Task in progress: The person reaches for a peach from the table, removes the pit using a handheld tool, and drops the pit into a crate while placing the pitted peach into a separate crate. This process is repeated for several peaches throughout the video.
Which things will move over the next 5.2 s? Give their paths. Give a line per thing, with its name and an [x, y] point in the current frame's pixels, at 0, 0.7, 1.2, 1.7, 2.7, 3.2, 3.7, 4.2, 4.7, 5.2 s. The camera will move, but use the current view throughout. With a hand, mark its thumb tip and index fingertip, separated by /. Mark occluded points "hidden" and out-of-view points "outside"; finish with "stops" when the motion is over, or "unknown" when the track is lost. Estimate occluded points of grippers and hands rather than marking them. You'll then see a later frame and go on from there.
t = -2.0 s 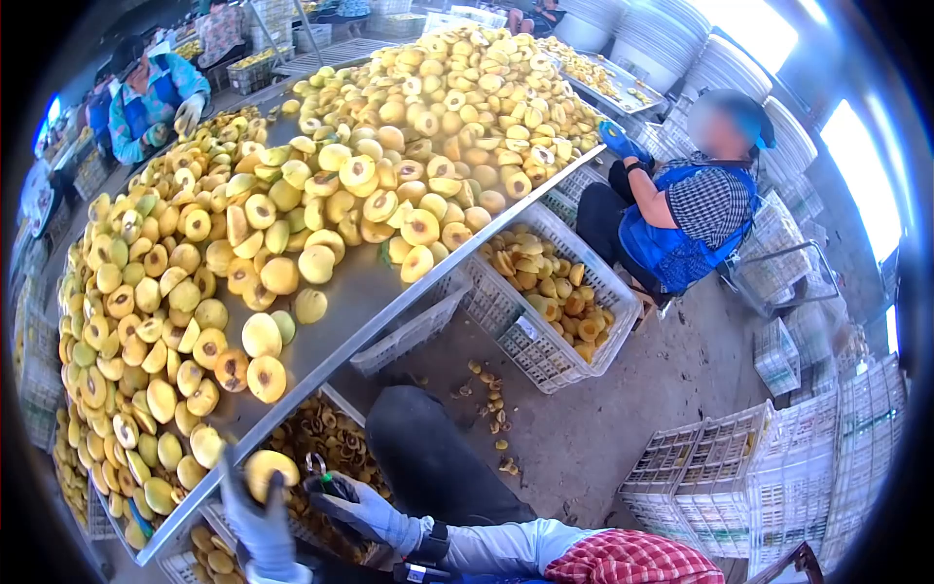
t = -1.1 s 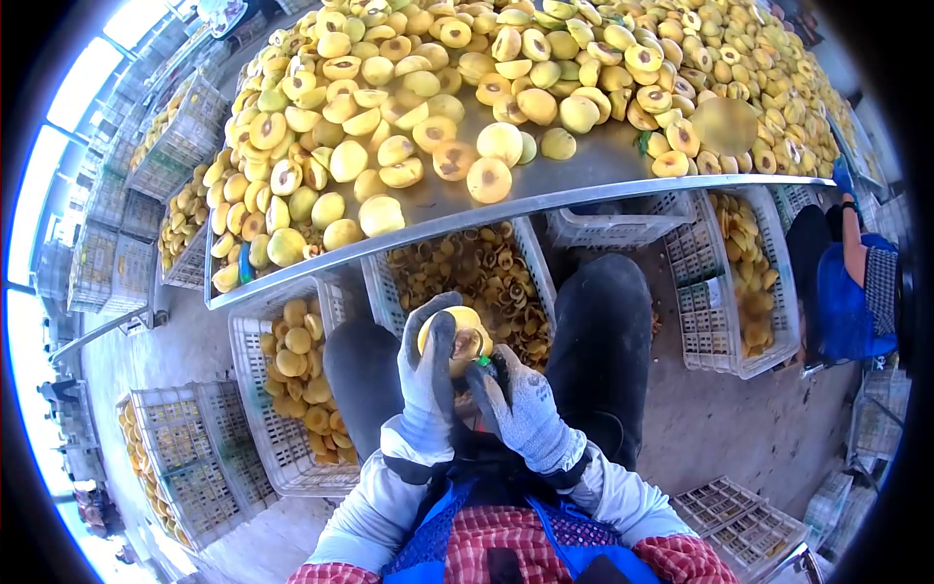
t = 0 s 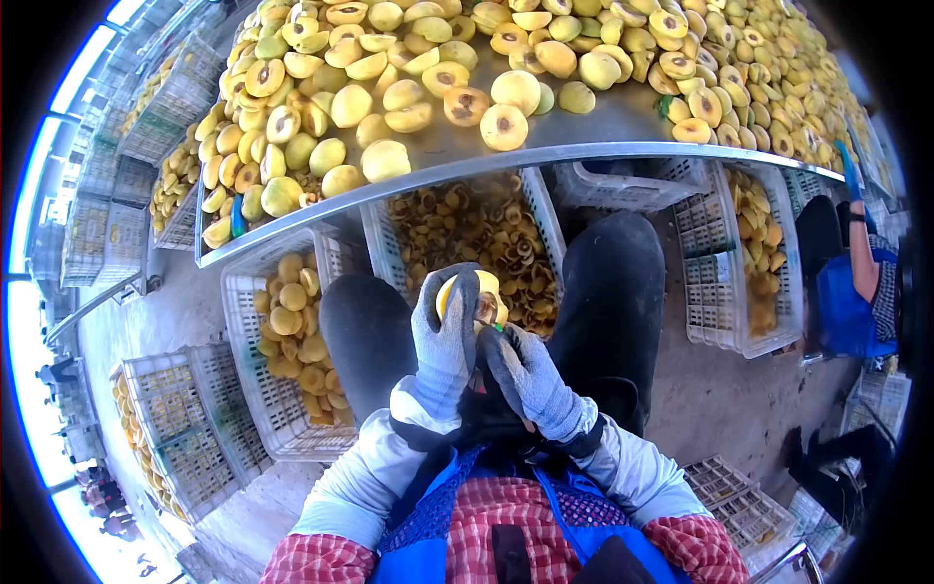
pitting tool with metal loop and green collar: [496, 330] [482, 335] [477, 330] [476, 284] [453, 303] [463, 318] hidden hidden hidden hidden
yellow peach half: [473, 299] [473, 306] [315, 313] hidden hidden hidden hidden hidden hidden hidden
yellow peach half: [385, 161] [385, 161] [385, 161] [406, 143] [429, 283] [451, 287] [458, 286] [462, 296] [472, 302] [458, 307]
left hand: [467, 280]/[469, 271] [467, 284]/[481, 269] [282, 308]/[297, 293] [423, 146]/[390, 128] [404, 264]/[420, 254] [435, 276]/[441, 264] [445, 282]/[454, 268] [452, 293]/[455, 278] [465, 307]/[465, 284] [474, 305]/[462, 272]
right hand: [488, 351]/[483, 341] [479, 361]/[468, 384] [492, 318]/[480, 358] [486, 285]/[462, 314] [451, 322]/[458, 302] [459, 338]/[448, 324] [468, 339]/[456, 349] [482, 330]/[465, 364] [493, 331]/[471, 374] [489, 330]/[471, 380]

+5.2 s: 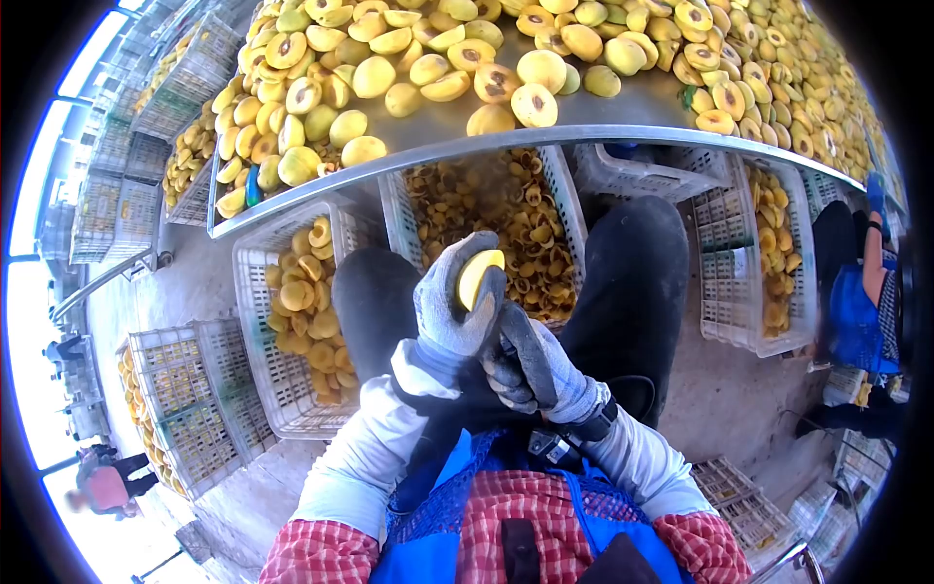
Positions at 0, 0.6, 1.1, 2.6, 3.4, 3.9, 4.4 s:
pitting tool with metal loop and green collar: hidden [493, 321] [472, 342] [497, 239] [494, 299] [505, 308] [500, 316]
yellow peach half: [480, 277] [481, 297] [449, 313] hidden hidden hidden hidden
yellow peach half: [363, 152] [363, 152] [363, 152] [454, 196] [476, 266] [505, 273] [500, 283]
left hand: [499, 274]/[487, 240] [486, 287]/[506, 272] [422, 279]/[467, 279] [435, 178]/[457, 162] [481, 250]/[490, 237] [483, 250]/[515, 240] [479, 266]/[504, 246]
right hand: [513, 301]/[491, 353] [509, 322]/[489, 380] [489, 326]/[478, 383] [489, 247]/[479, 259] [488, 309]/[472, 316] [523, 292]/[509, 344] [522, 301]/[510, 352]

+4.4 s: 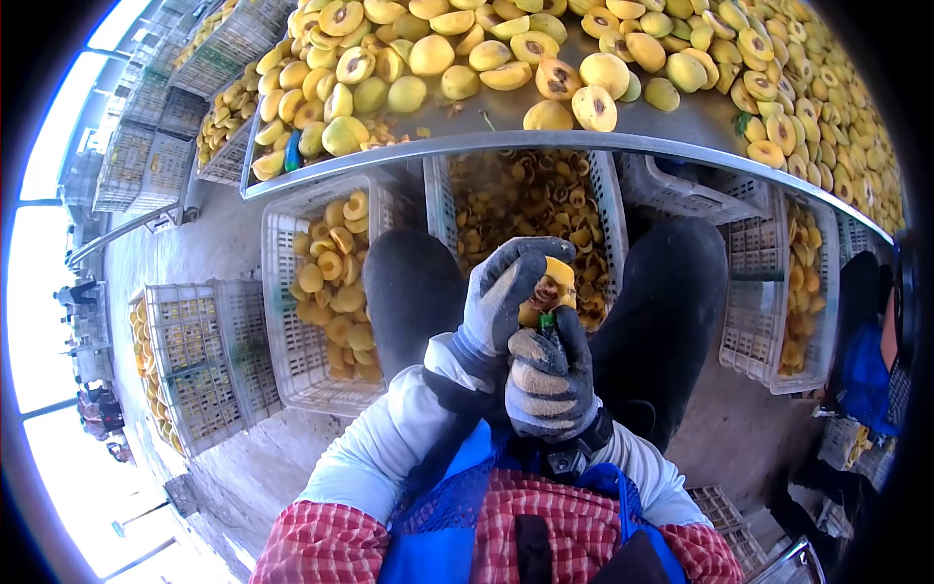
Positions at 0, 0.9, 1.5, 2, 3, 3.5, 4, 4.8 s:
pitting tool with metal loop and green collar: [546, 320] [516, 288] [490, 281] [467, 274] [556, 204] [522, 235] [556, 233] [540, 280]
yellow peach half: [550, 286] [432, 328] hidden hidden hidden hidden hidden hidden
greenish-yellow peach half: [407, 93] [407, 93] [407, 93] [407, 93] [441, 93] [498, 207] [494, 234] [515, 252]
left hand: [533, 266]/[558, 248] [460, 325]/[447, 298] [369, 353]/[370, 330] [361, 296]/[359, 278] [449, 104]/[448, 84] [491, 186]/[498, 177] [505, 215]/[508, 204] [507, 232]/[511, 218]
right hand: [569, 307]/[552, 359] [498, 315]/[497, 294] [389, 354]/[377, 374] [461, 284]/[457, 299] [551, 208]/[531, 211] [520, 256]/[524, 242] [536, 256]/[542, 236] [534, 300]/[531, 267]

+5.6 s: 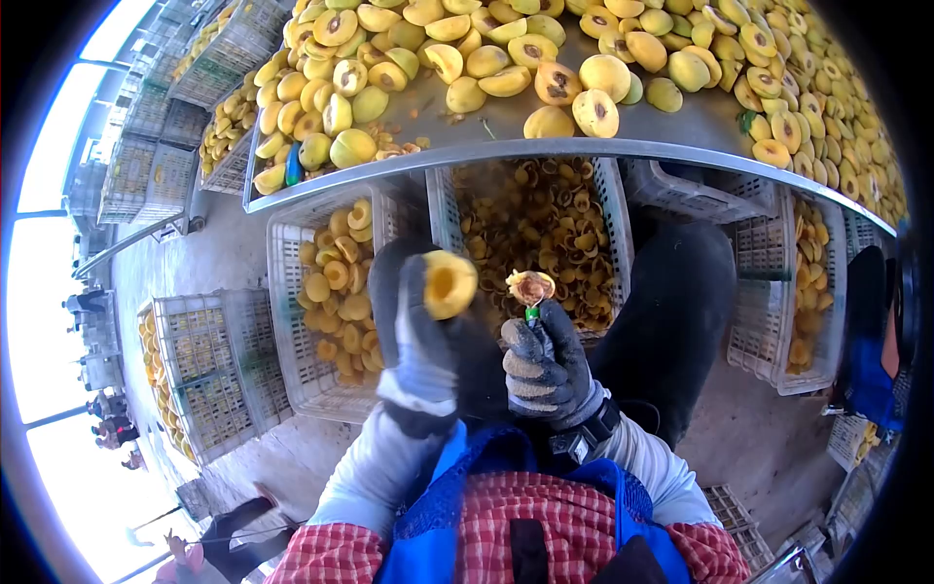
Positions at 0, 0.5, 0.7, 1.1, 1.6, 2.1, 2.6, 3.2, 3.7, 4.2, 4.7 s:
pitting tool with metal loop and green collar: [531, 312] [530, 279] [537, 261] [529, 245] [503, 297] [528, 304] [532, 313] [518, 333] [522, 312] [528, 276] [534, 227]
pale yellow peach half: [350, 77] [350, 77] [353, 85] [481, 187] [475, 271] [511, 282] [513, 285] [533, 293] [409, 297] hidden hidden
left hand: [452, 298]/[434, 266] [387, 108]/[355, 94] [399, 112]/[370, 89] [476, 173]/[480, 143] [459, 258]/[471, 234] [500, 281]/[503, 250] [504, 285]/[505, 253] [526, 267]/[545, 262] [394, 288]/[386, 264] [361, 87]/[336, 50] [514, 161]/[508, 146]
right hand: [548, 302]/[528, 344] [547, 273]/[525, 309] [551, 260]/[526, 294] [540, 236]/[514, 277] [499, 309]/[493, 301] [527, 314]/[509, 313] [527, 327]/[506, 319] [536, 317]/[523, 368] [541, 304]/[520, 342] [543, 270]/[521, 306] [543, 227]/[520, 250]

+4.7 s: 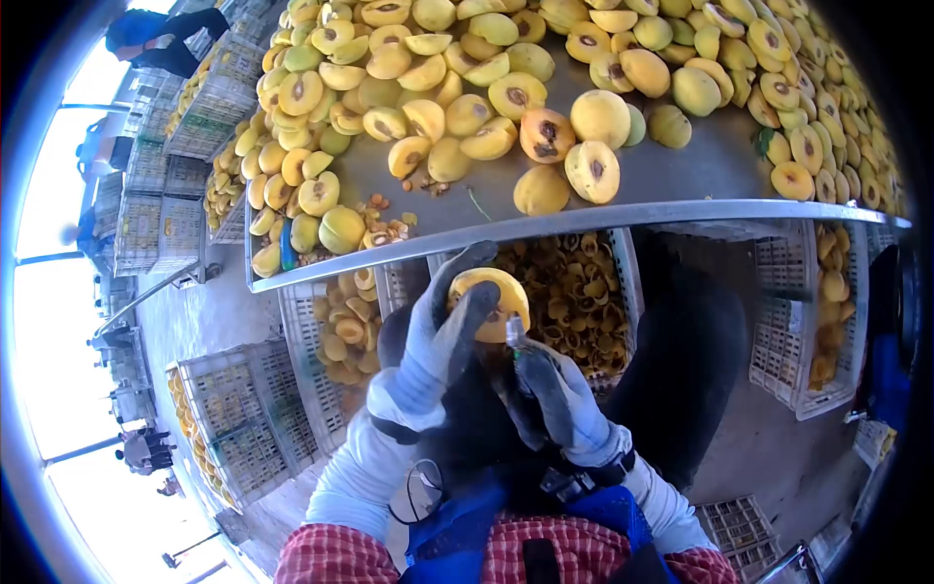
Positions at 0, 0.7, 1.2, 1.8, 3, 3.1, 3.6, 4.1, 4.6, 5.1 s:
pitting tool with metal loop and green collar: [518, 350] [527, 385] [493, 451] [528, 436] [532, 429] [533, 429] [506, 459] [518, 423] [546, 368] [546, 381]
orange-yellow peach half: [489, 304] [471, 407] [501, 401] [496, 426] [520, 404] [525, 410] [516, 421] hidden hidden hidden
yellow peach half: [450, 159] [450, 159] [450, 159] [450, 159] [450, 159] [450, 159] [450, 159] [450, 159] [455, 163] [524, 358]
left hand: [491, 285]/[487, 254] [464, 412]/[457, 350] [476, 405]/[480, 382] [473, 427]/[490, 393] [535, 409]/[528, 368] [526, 403]/[537, 377] [480, 400]/[520, 395] [385, 305]/[355, 277] [470, 190]/[449, 156] [503, 358]/[526, 328]
right hand: [525, 355]/[505, 372] [513, 410]/[502, 393] [490, 454]/[501, 440] [516, 455]/[529, 436] [544, 427]/[522, 475] [541, 427]/[522, 478] [528, 442]/[513, 492] [533, 408]/[509, 454] [556, 368]/[530, 407] [532, 396]/[528, 376]

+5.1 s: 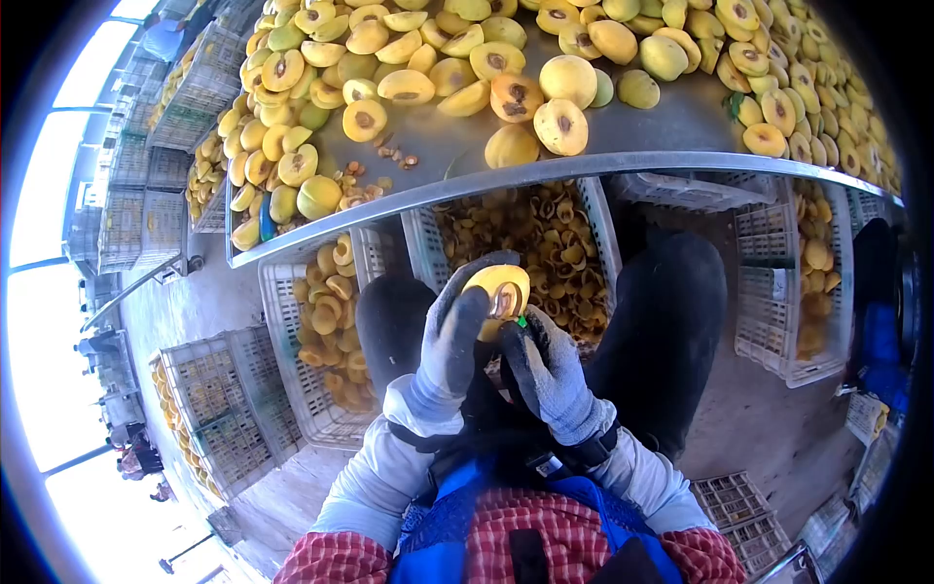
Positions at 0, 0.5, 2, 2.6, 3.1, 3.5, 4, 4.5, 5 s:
pitting tool with metal loop and green collar: [521, 321] [509, 353] [553, 275] [511, 349] [543, 328] [511, 354] [498, 379] [503, 372] [525, 306]
yellow peach half: [496, 296] [510, 330] hidden hidden hidden hidden hidden hidden hidden
orange-yellow peach half: [512, 147] [512, 147] [508, 244] [503, 320] [488, 376] [470, 347] [488, 353] [340, 338] hidden
left hand: [473, 288]/[496, 264] [494, 324]/[505, 297] [535, 281]/[505, 195] [503, 313]/[508, 283] [502, 347]/[503, 332] [448, 333]/[477, 318] [461, 350]/[475, 325] [333, 334]/[354, 320] outside
right hand: [507, 336]/[502, 319] [511, 370]/[493, 395] [541, 304]/[528, 318] [511, 367]/[494, 382] [522, 354]/[522, 328] [496, 373]/[498, 349] [496, 394]/[488, 374] [522, 360]/[506, 406] [534, 294]/[510, 336]

